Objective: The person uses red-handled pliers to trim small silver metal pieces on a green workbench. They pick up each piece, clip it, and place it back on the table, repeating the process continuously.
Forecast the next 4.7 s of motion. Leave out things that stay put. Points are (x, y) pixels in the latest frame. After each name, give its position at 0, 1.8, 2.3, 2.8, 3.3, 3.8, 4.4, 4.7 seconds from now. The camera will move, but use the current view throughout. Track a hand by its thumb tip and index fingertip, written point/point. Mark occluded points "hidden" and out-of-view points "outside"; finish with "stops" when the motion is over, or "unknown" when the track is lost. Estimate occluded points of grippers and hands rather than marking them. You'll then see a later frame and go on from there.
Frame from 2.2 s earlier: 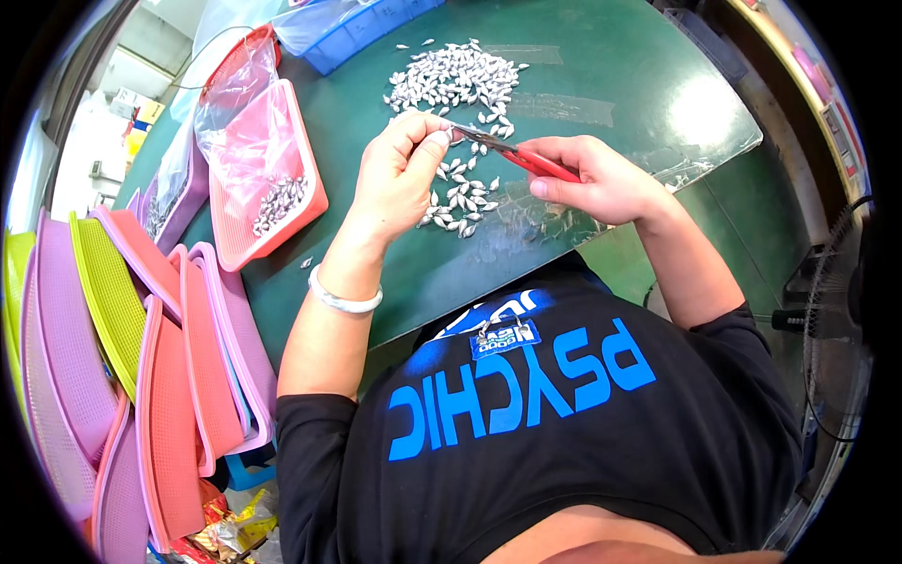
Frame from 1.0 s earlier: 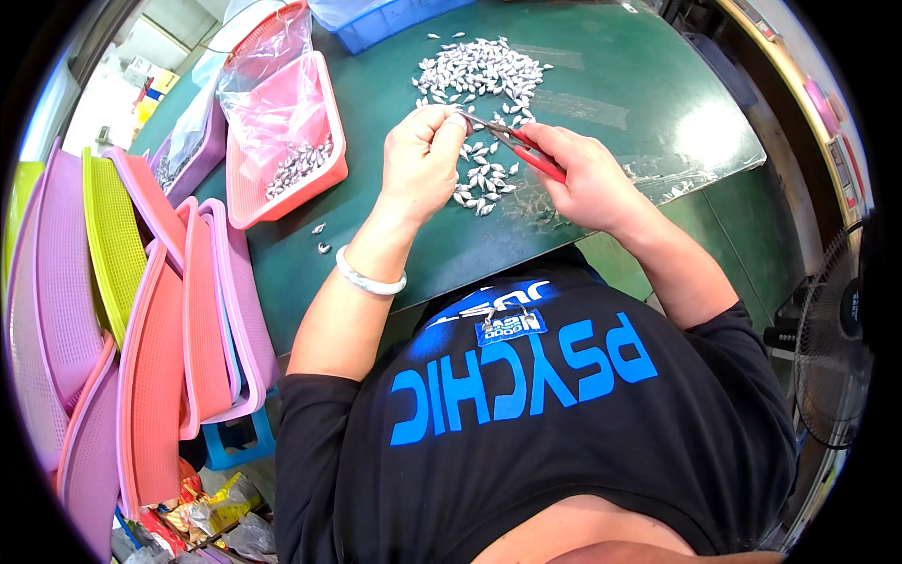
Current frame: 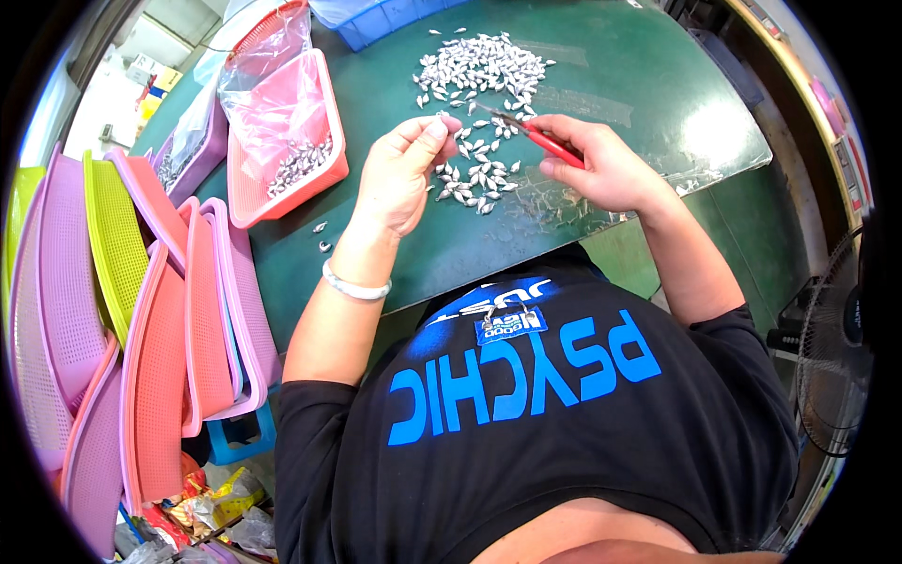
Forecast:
red-handled pliers: (533, 133) (577, 121) stops
left hand: (438, 127)/(454, 126) (411, 192)/(431, 176) (441, 161)/(449, 148) (401, 130)/(421, 121) (409, 129)/(427, 122) (406, 114)/(425, 97) (389, 118)/(410, 102) (404, 127)/(429, 116)
right hand: (546, 169)/(530, 129) (592, 153)/(594, 105) stops

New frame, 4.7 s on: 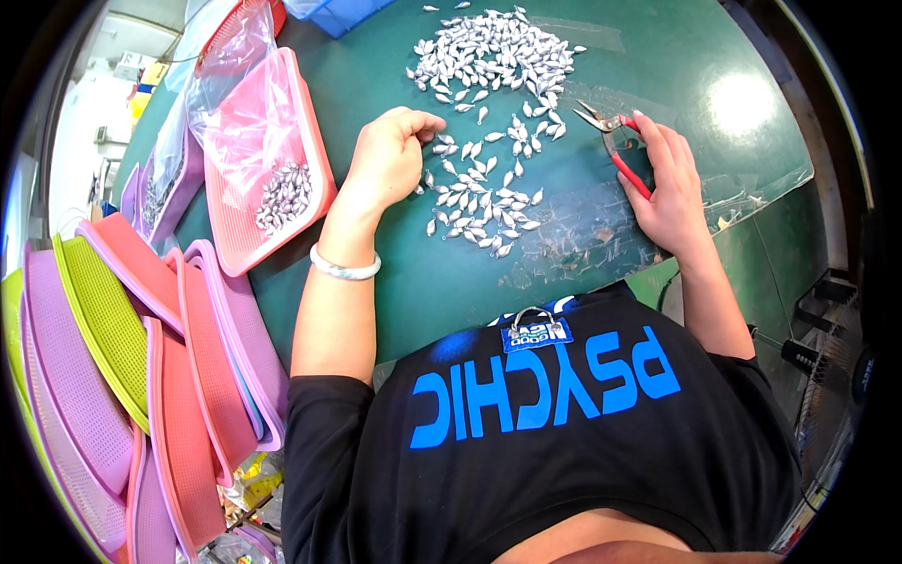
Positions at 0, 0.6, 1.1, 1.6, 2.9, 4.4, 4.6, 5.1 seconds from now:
red-handled pliers: (615, 135) (615, 135) (615, 135) (615, 135) (571, 130) (572, 130) (568, 131) (570, 123)
left hand: (402, 134)/(431, 116) (397, 104)/(424, 88) (411, 96)/(435, 77) (440, 95)/(440, 87) (488, 84)/(495, 75) (494, 90)/(510, 91) (494, 89)/(505, 92) (489, 83)/(509, 89)
right hand: (632, 175)/(638, 113) (629, 175)/(638, 114) (629, 175)/(639, 113) (633, 174)/(638, 112) (573, 176)/(558, 146) stops

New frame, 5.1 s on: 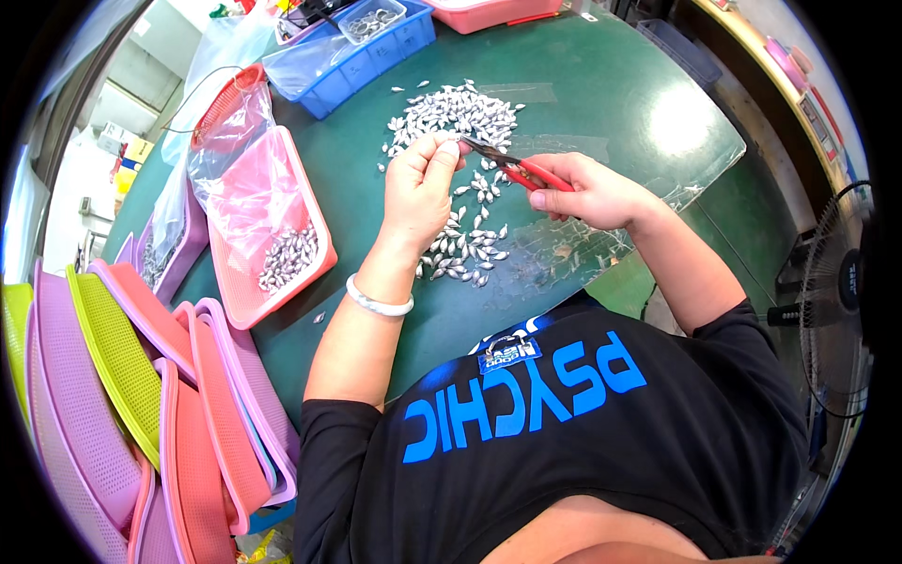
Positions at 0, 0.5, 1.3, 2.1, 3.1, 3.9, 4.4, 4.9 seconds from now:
red-handled pliers: (519, 166) (523, 169) (513, 165) (558, 155) (552, 163) (551, 165) (553, 166) (561, 154)
left hand: (452, 145)/(468, 148) (459, 147)/(472, 154) (452, 148)/(461, 157) (444, 141)/(460, 133) (448, 143)/(468, 128) (448, 143)/(463, 132) (465, 152)/(475, 145) (509, 195)/(512, 175)
right hand: (529, 202)/(514, 185) (536, 204)/(519, 179) (542, 189)/(521, 155) (564, 188)/(559, 150) (565, 195)/(562, 151) (563, 197)/(563, 154) (566, 196)/(565, 152) (573, 181)/(583, 133)

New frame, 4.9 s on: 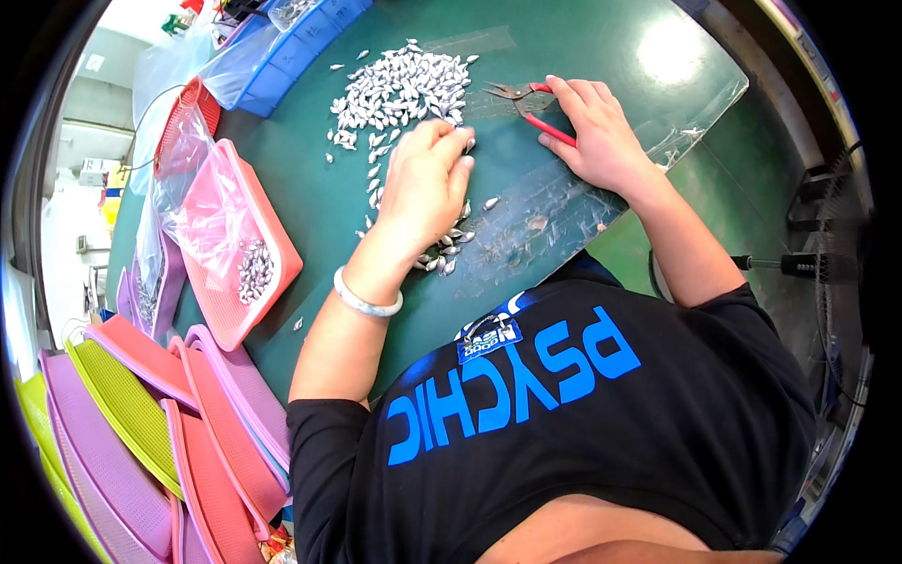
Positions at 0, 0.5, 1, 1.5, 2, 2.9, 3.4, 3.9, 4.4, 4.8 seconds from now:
left hand: (470, 164)/(470, 140) (457, 189)/(461, 176) (416, 149)/(439, 137) (394, 146)/(420, 128) (403, 150)/(436, 125) (391, 158)/(425, 148) (385, 139)/(416, 118) (419, 141)/(448, 124) (423, 147)/(450, 135) (435, 103)/(449, 91)

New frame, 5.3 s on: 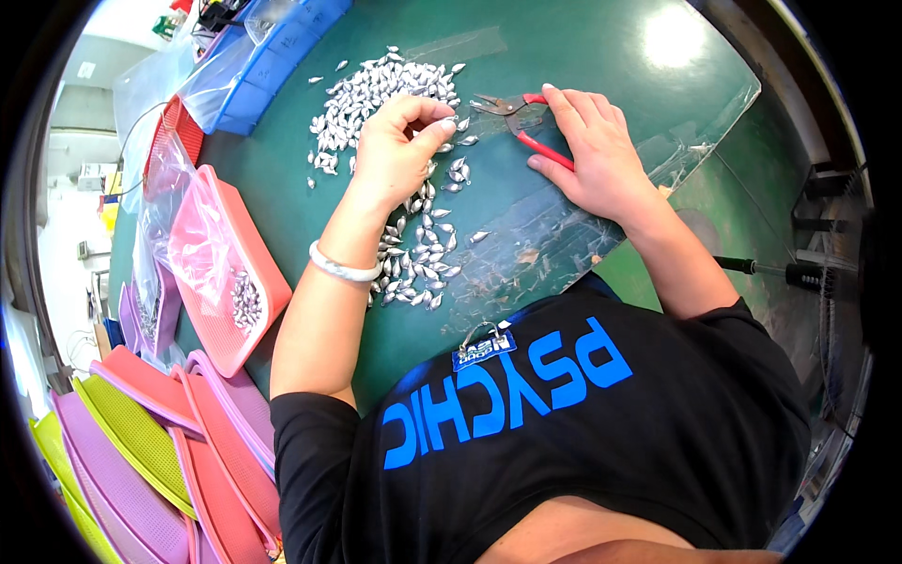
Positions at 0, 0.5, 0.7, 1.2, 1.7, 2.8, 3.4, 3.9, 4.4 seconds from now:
small silver metal piece: (454, 120) (404, 110) hidden hidden hidden hidden hidden hidden hidden
small silver metal piece: hidden hidden hidden hidden hidden (381, 76) (369, 86) (378, 109) hidden
left hand: (449, 127)/(449, 117) (402, 104)/(402, 109) (296, 31)/(302, 36) (401, 98)/(416, 80) (376, 123)/(400, 106) (372, 77)/(379, 67) (359, 86)/(374, 48) (385, 114)/(363, 63) (377, 120)/(345, 59)

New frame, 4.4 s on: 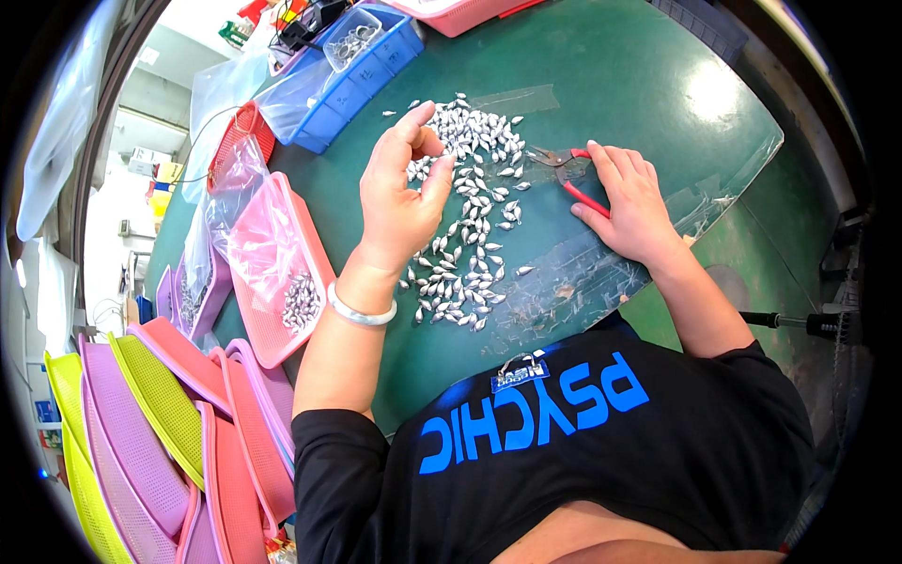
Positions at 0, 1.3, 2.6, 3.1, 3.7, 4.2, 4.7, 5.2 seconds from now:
small silver metal piece: hidden (432, 191) (446, 187) (433, 202) (368, 313) (326, 384) stops
left hand: (447, 160)/(427, 104) (419, 193)/(428, 176) (443, 189)/(443, 186) (427, 200)/(436, 194) (365, 316)/(367, 308) (325, 384)/(320, 374) (339, 362)/(335, 352) (459, 220)/(468, 197)

